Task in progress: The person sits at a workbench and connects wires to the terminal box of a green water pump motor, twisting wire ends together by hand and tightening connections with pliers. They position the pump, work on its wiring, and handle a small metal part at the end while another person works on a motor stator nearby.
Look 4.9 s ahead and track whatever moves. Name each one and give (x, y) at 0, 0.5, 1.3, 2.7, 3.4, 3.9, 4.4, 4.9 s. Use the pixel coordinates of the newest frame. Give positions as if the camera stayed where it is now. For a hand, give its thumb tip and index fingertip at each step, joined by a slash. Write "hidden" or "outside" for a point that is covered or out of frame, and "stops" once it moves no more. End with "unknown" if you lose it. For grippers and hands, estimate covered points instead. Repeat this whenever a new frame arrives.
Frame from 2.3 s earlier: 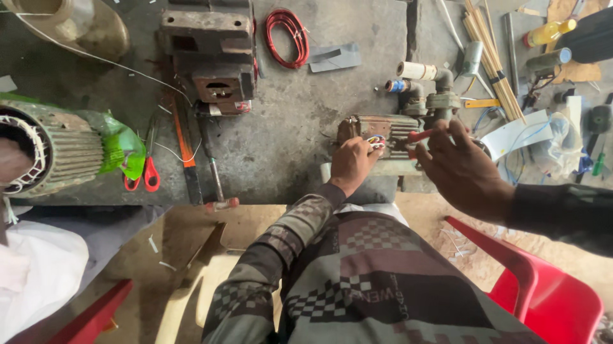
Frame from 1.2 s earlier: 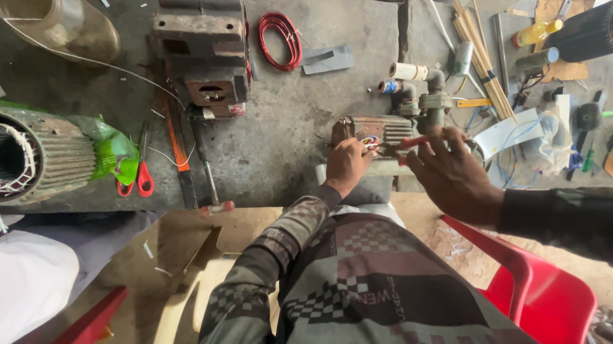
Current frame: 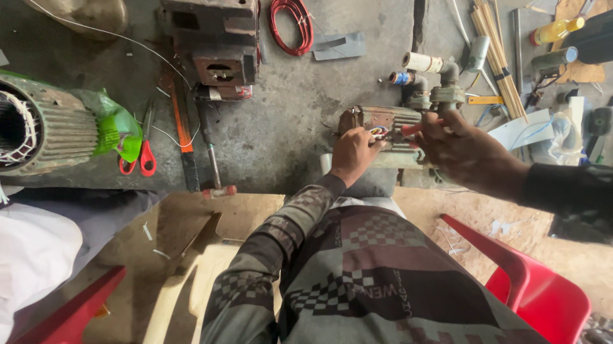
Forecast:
right hand: (447, 150)/(411, 136) (424, 161)/(422, 151) (434, 160)/(431, 156) (435, 163)/(416, 134) (435, 160)/(422, 146) (437, 164)/(415, 135) (432, 162)/(411, 137) (434, 166)/(411, 139)

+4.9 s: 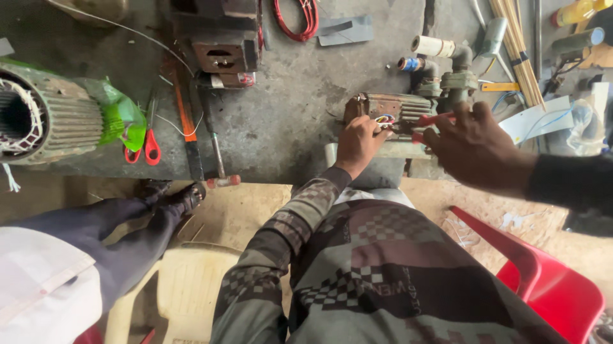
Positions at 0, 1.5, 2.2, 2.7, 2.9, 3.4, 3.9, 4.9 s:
right hand: (442, 156)/(418, 128) (442, 151)/(425, 125) (443, 148)/(428, 119) (441, 149)/(424, 137) (440, 154)/(429, 125) (435, 152)/(422, 120) (441, 147)/(423, 132) (440, 151)/(422, 124)

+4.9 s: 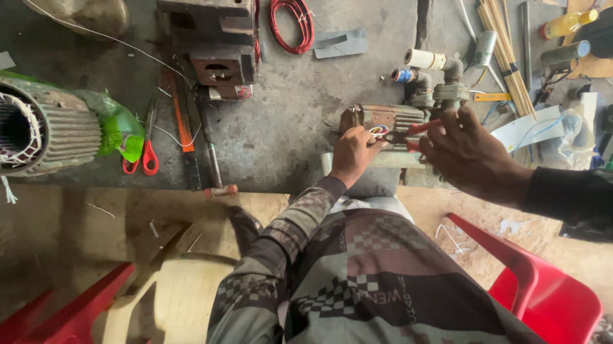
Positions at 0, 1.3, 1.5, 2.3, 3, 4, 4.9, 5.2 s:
red-handled pliers: (408, 137) (405, 143) (406, 137) (404, 143) (404, 136) (413, 198) (415, 180) (437, 184)
left hand: (384, 145)/(371, 145) (385, 144)/(371, 143) (385, 143)/(371, 143) (384, 144)/(371, 142) (383, 145)/(369, 143) (376, 226)/(373, 221) (349, 145)/(344, 140) (351, 139)/(348, 136)
right hand: (434, 160)/(416, 134) (431, 156)/(425, 150) (432, 163)/(408, 133) (427, 153)/(417, 145) (431, 156)/(422, 126) (423, 213)/(415, 202) (366, 198)/(367, 187) (366, 171)/(368, 162)

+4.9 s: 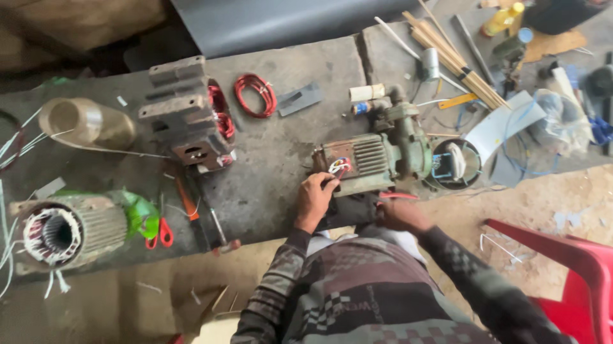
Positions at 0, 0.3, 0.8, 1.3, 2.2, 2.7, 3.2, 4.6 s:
left hand: (337, 179)/(332, 176) (337, 173)/(335, 171) (327, 191)/(330, 190) (337, 208)/(335, 200) (324, 180)/(325, 175) (335, 175)/(331, 171) (343, 175)/(344, 164) (336, 174)/(334, 170)
right hand: (371, 224)/(372, 213) (358, 199)/(359, 190) (345, 213)/(346, 207) (341, 228)/(338, 210) (331, 227)/(329, 213) (353, 166)/(355, 158) (355, 166)/(354, 161) (342, 173)/(346, 179)

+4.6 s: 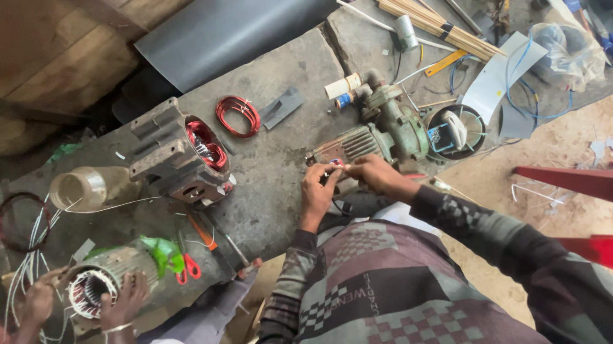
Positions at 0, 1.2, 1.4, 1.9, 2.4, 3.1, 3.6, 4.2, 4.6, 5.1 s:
left hand: (338, 172)/(336, 169) (340, 170)/(338, 165) (336, 169)/(335, 163) (329, 164)/(331, 159) (335, 163)/(335, 157) (340, 168)/(340, 165) (338, 167)/(338, 164) (333, 166)/(332, 162) (333, 162)/(330, 157) (335, 158)/(335, 154)
right hand: (345, 168)/(352, 173) (351, 170)/(349, 164) (349, 166)/(351, 162) (345, 159)/(346, 155) (349, 157)/(353, 156) (353, 171)/(354, 166) (354, 173)/(354, 159) (353, 155)/(354, 150) (342, 159)/(341, 151) (346, 160)/(347, 154)

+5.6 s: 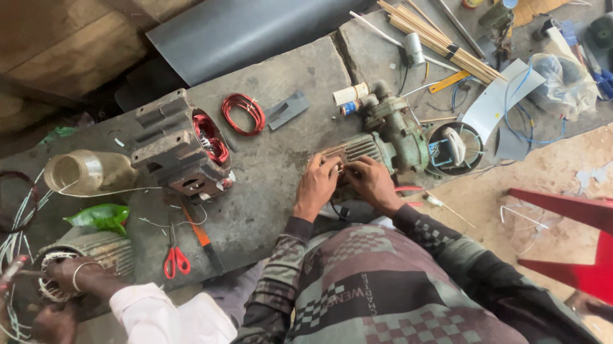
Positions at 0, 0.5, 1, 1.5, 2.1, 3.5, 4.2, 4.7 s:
right hand: (347, 174)/(347, 168) (351, 179)/(348, 170) (362, 170)/(350, 168) (360, 166)/(347, 166) (347, 160)/(355, 161) (351, 167)/(343, 162) (349, 172)/(342, 161) (341, 174)/(342, 162)

